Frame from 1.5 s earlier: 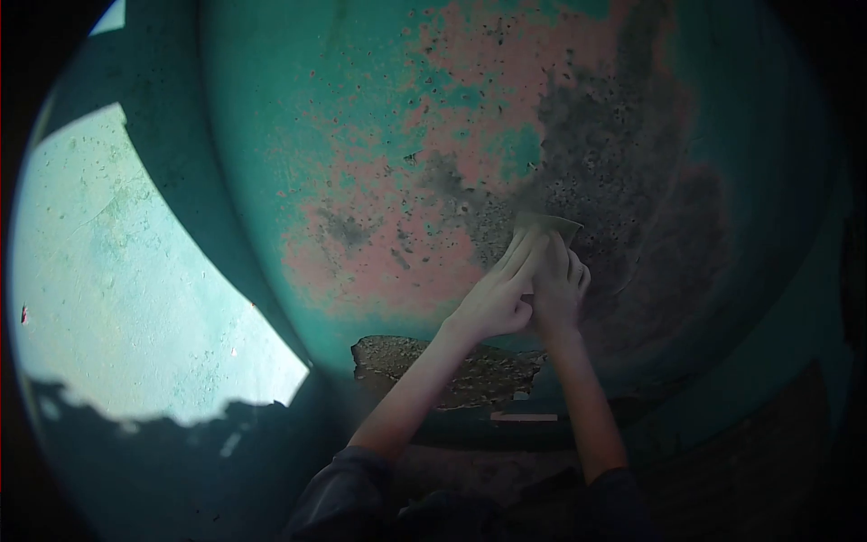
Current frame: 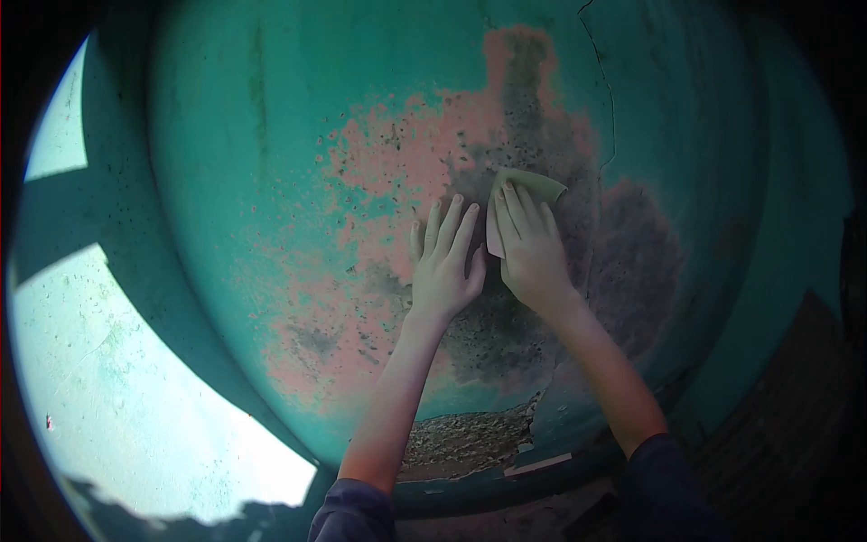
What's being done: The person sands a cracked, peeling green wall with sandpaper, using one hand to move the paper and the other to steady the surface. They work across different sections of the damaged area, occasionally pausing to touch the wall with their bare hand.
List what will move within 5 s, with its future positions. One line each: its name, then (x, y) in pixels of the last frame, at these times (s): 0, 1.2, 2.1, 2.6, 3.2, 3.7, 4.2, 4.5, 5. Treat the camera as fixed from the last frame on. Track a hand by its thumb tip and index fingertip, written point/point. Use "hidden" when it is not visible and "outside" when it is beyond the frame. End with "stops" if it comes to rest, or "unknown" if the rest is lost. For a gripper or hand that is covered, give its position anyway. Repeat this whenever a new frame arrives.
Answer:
pale green sandpaper sheet: (520, 206) (524, 172) (535, 98) (529, 75) (537, 48) (533, 72) (526, 73) (530, 112) (530, 125)
left hand: (472, 251)/(470, 207) (461, 246)/(459, 213) (444, 232)/(440, 187) (442, 230)/(438, 186) (498, 248)/(482, 199) (487, 250)/(483, 215) stops
right hand: (508, 233)/(501, 185) (518, 202)/(502, 154) (526, 137)/(515, 91) (533, 120)/(509, 75) (536, 85)/(516, 40) (531, 112)/(509, 65) (512, 114)/(503, 66) (513, 149)/(507, 99) (516, 156)/(509, 110)

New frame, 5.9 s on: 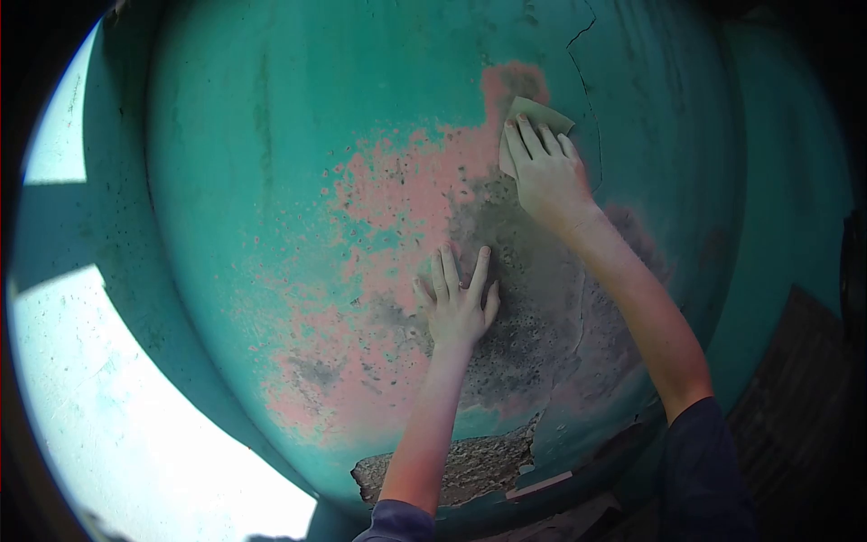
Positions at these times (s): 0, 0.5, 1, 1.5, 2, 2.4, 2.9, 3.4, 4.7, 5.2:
pale green sandpaper sheet: (532, 135) (529, 107) (525, 142) (525, 111) (522, 103) (529, 78) (528, 103) (541, 180) (532, 194) (530, 177)
right hand: (527, 164)/(515, 122) (518, 144)/(505, 104) (524, 170)/(503, 127) (522, 150)/(502, 107) (523, 140)/(501, 98) (527, 117)/(510, 72) (527, 136)/(507, 93) (534, 222)/(515, 180) (528, 224)/(511, 182) (526, 208)/(509, 165)

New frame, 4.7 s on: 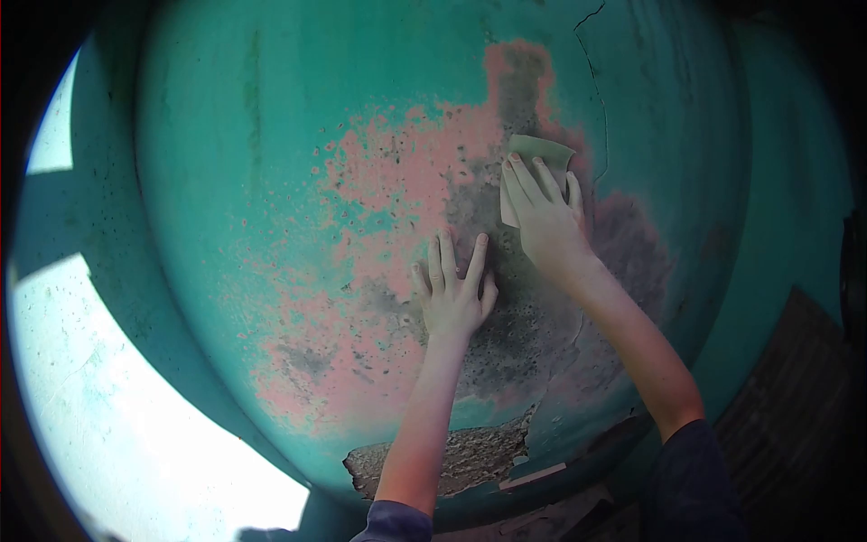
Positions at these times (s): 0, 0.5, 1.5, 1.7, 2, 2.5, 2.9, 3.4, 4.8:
pale green sandpaper sheet: (535, 178) (534, 159) (527, 157) (530, 144) (526, 184) (522, 200) (515, 190) (516, 215) (566, 166)
right hand: (530, 208)/(513, 164) (528, 192)/(512, 146) (515, 193)/(502, 146) (517, 178)/(505, 132) (514, 211)/(502, 165) (510, 223)/(495, 181) (503, 215)/(490, 170) (510, 243)/(493, 198) (552, 207)/(554, 155)

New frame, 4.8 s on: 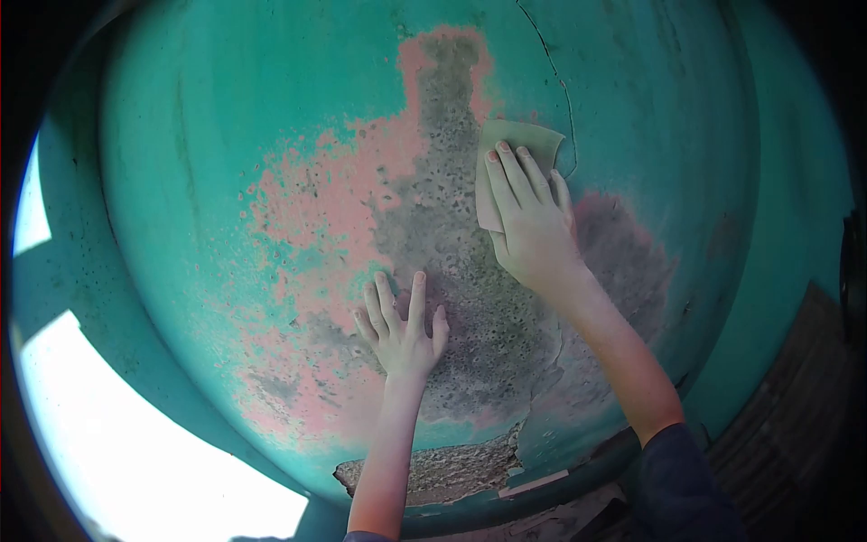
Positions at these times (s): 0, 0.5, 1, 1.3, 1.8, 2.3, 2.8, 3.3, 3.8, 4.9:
pale green sandpaper sheet: (515, 171) (539, 325) (544, 343) (586, 289) (588, 276) (595, 257) (590, 235) (589, 253) (587, 227) (589, 245)
left hand: (435, 310)/(417, 274) (470, 381)/(435, 353) (480, 396)/(439, 363) (480, 397)/(440, 363) (470, 395)/(436, 366) (540, 353)/(518, 312) stops
right hand: (502, 221)/(497, 160) (522, 350)/(531, 303) (523, 365)/(539, 322) (552, 325)/(576, 281) (563, 312)/(579, 261) (563, 285)/(576, 235) (566, 275)/(571, 223) (567, 286)/(569, 233) (571, 271)/(569, 218) (573, 278)/(566, 232)

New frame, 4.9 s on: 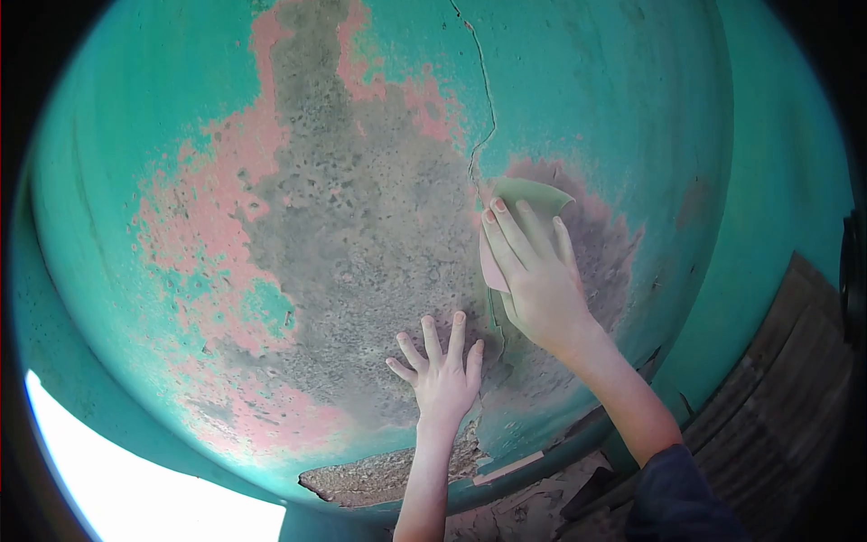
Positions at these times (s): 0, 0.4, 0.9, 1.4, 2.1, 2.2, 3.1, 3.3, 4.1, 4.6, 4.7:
pale green sandpaper sheet: (522, 228) (525, 246) (545, 259) (574, 239) (605, 202) (598, 233) (608, 226) (599, 238) (611, 219) (609, 217) (610, 209)
right hand: (505, 270)/(488, 214) (509, 285)/(495, 227) (529, 301)/(523, 246) (552, 285)/(565, 226) (576, 248)/(592, 194) (576, 266)/(590, 212) (585, 266)/(598, 212) (580, 273)/(590, 220) (585, 258)/(594, 203) (588, 256)/(594, 200) (590, 252)/(597, 195)

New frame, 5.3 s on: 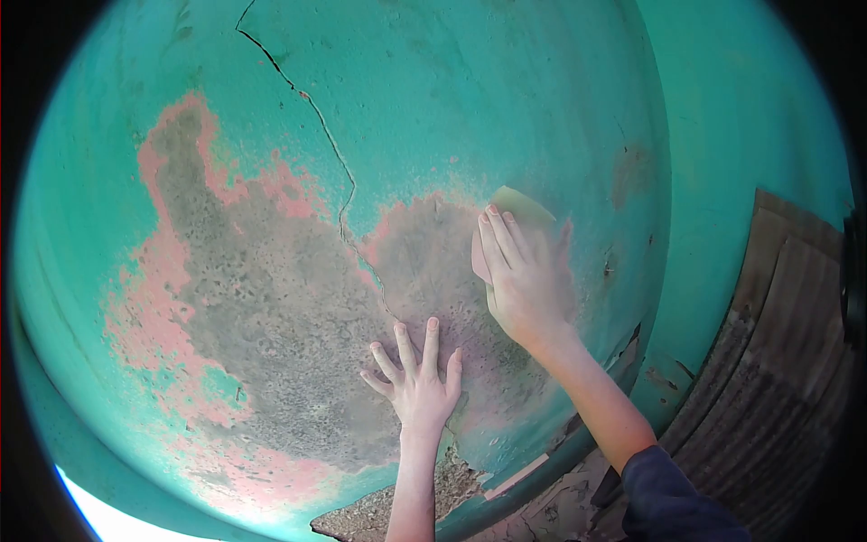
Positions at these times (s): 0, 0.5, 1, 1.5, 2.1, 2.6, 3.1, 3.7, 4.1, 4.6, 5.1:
pale green sandpaper sheet: (511, 233) (509, 226) (514, 246) (518, 236) (523, 225) (526, 250) (522, 233) (522, 226) (525, 250) (527, 270) (464, 386)

